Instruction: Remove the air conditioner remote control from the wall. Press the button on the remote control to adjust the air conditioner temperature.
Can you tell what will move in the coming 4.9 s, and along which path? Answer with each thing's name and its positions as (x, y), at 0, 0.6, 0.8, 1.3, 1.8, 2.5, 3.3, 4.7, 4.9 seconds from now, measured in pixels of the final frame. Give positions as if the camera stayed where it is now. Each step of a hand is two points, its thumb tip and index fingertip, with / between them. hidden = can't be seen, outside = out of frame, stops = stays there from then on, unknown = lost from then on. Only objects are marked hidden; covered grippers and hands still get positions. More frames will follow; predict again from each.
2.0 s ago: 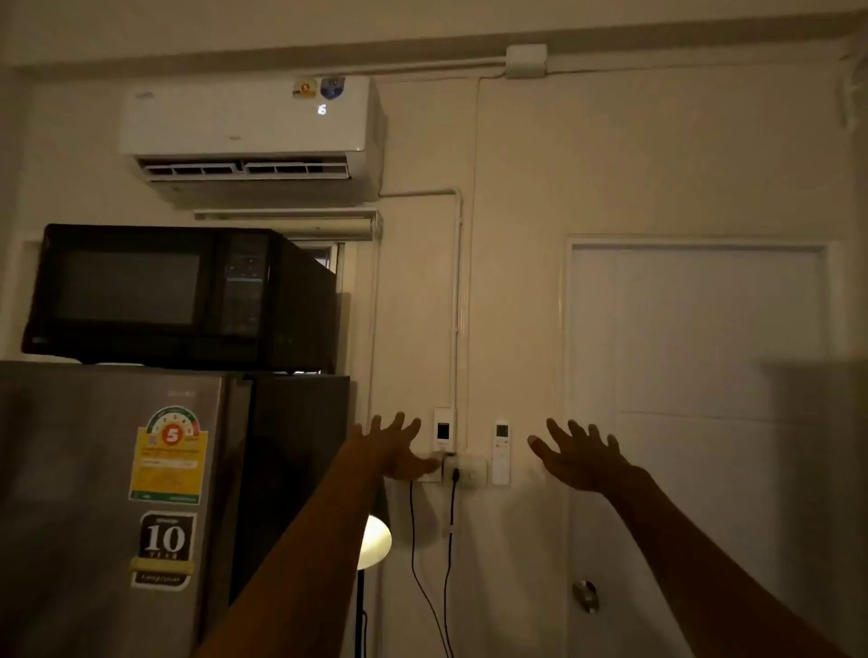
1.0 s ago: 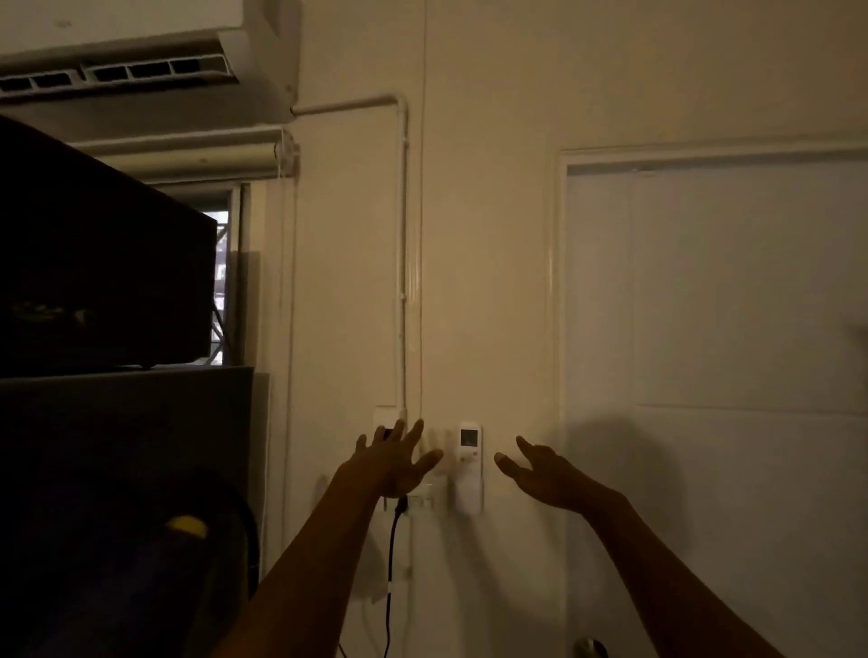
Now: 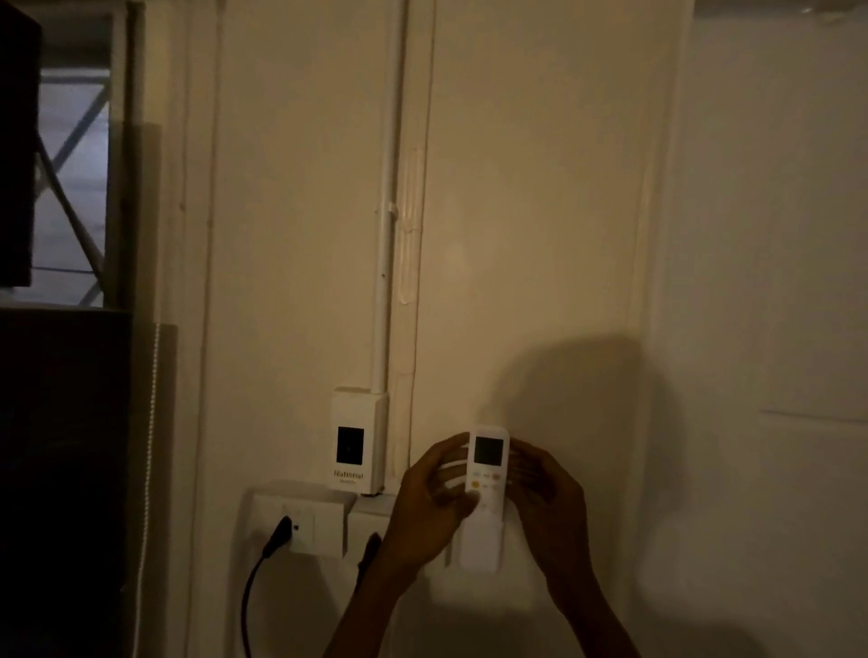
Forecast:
white AUX remote control: (484, 497) (483, 497) (483, 496) (484, 496) (482, 475) (480, 418) (480, 413) (492, 418) (489, 420)
left hand: (475, 497)/(471, 441) (467, 497)/(470, 447) (469, 492)/(471, 444) (471, 491)/(472, 440) (474, 464)/(466, 416) (463, 413)/(451, 361) (465, 405)/(456, 357) (480, 421)/(469, 356) (478, 423)/(468, 357)
right hand: (513, 478)/(510, 446) (498, 491)/(511, 453) (496, 490)/(509, 453) (493, 486)/(509, 448) (495, 461)/(501, 426) (489, 401)/(496, 362) (495, 396)/(507, 356) (512, 396)/(518, 349) (510, 400)/(518, 353)

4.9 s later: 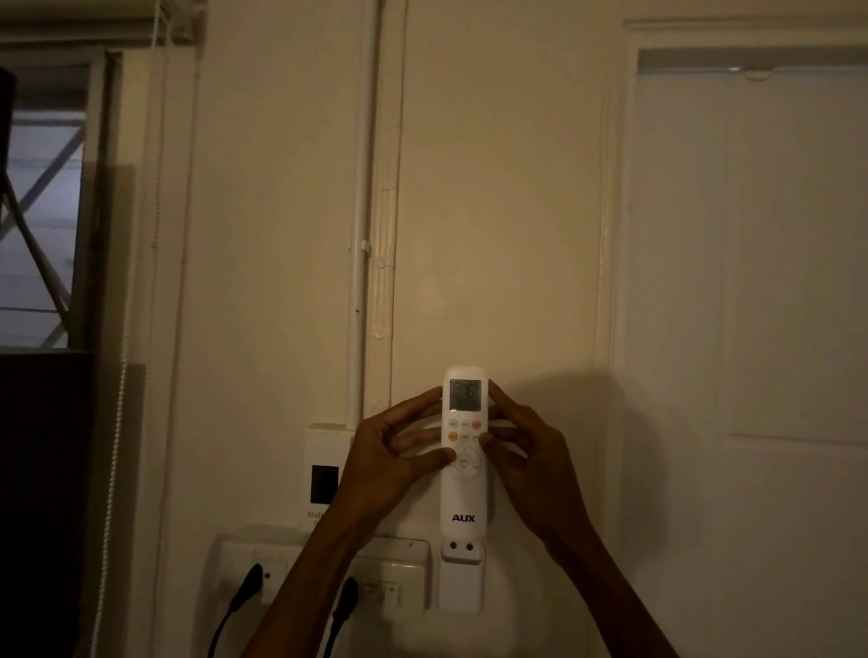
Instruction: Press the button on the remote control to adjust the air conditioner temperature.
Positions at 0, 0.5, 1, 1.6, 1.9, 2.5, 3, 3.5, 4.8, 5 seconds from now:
white AUX remote control: (464, 453) (460, 450) (452, 443) (442, 444) (439, 447) (429, 454) (471, 571) hidden hidden hidden
left hand: (452, 458)/(441, 391) (449, 467)/(438, 390) (441, 459)/(435, 392) (429, 437)/(424, 388) (426, 438)/(421, 392) (415, 439)/(407, 391) (436, 543)/(420, 426) unknown
right hand: (484, 433)/(490, 385) (480, 429)/(486, 381) (470, 426)/(472, 383) (461, 424)/(466, 374) (451, 424)/(457, 379) (444, 434)/(455, 370) (479, 552)/(516, 384) unknown

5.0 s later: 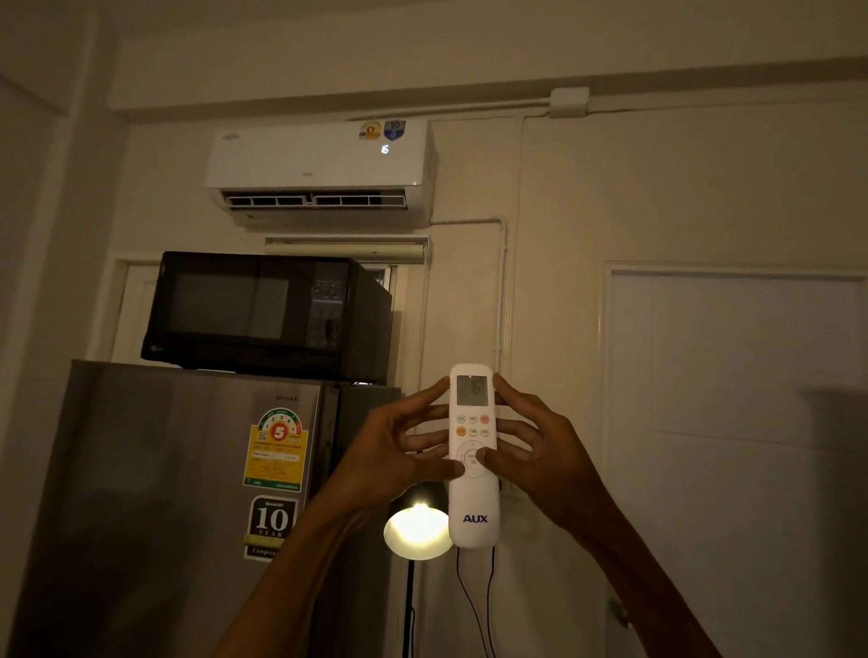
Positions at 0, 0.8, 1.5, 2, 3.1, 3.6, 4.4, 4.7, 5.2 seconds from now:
white AUX remote control: (473, 456) (451, 445) (427, 440) (422, 438) (405, 444) (413, 448) (403, 445) (401, 445) (393, 442)
left hand: (458, 469)/(453, 383) (433, 460)/(432, 374) (407, 452)/(407, 371) (403, 448)/(402, 366) (388, 455)/(389, 368) (395, 457)/(396, 371) (381, 455)/(385, 368) (379, 454)/(383, 370) (373, 453)/(375, 366)
right hand: (477, 454)/(491, 380) (455, 437)/(472, 366) (430, 430)/(449, 362) (431, 410)/(445, 360) (413, 423)/(431, 364) (425, 418)/(436, 370) (403, 439)/(426, 364) (402, 429)/(423, 364) (401, 411)/(417, 361)

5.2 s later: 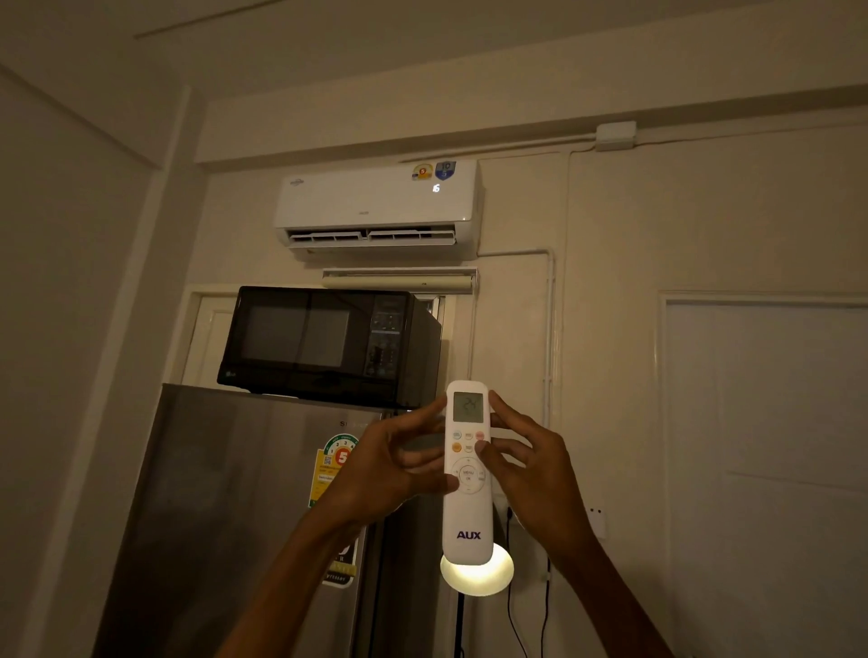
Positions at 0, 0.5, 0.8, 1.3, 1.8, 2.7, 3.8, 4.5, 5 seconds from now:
right hand: (475, 442)/(489, 393) (465, 440)/(478, 394) (464, 440)/(477, 395) (454, 474)/(476, 397) (458, 483)/(481, 398) (465, 484)/(485, 403) (458, 482)/(478, 401) (454, 476)/(476, 399) (466, 478)/(487, 404)

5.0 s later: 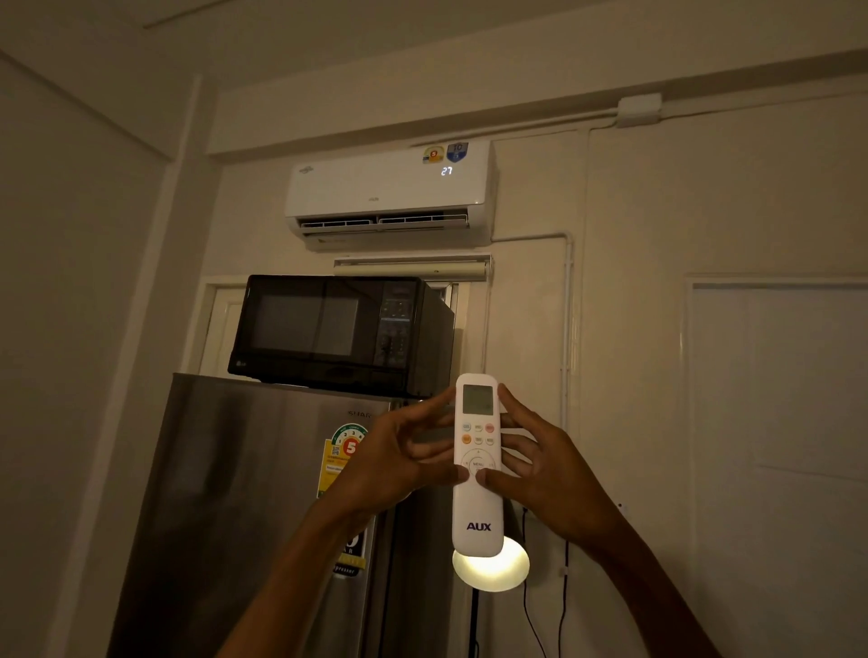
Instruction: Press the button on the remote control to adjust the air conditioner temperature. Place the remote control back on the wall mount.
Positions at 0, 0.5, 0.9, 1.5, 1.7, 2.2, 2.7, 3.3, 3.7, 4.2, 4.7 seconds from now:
white AUX remote control: (477, 464) (497, 463) (510, 457) (554, 440) (588, 443) (648, 458) (636, 459) (627, 464) (620, 471) (618, 484) (618, 492)
left hand: (461, 471)/(458, 390) (480, 469)/(477, 394) (493, 464)/(489, 393) (541, 447)/(534, 385) (577, 449)/(571, 391) (640, 466)/(630, 415) (630, 467)/(622, 427) (621, 472)/(614, 438) (614, 478)/(607, 448) (615, 489)/(606, 461) (610, 493)/(605, 470)
right hand: (476, 471)/(498, 391) (494, 467)/(516, 394) (509, 460)/(529, 393) (554, 445)/(566, 384) (589, 450)/(597, 390) (648, 464)/(654, 415) (634, 462)/(644, 423) (626, 467)/(636, 437) (619, 475)/(628, 448) (615, 484)/(627, 463) (618, 494)/(627, 470)

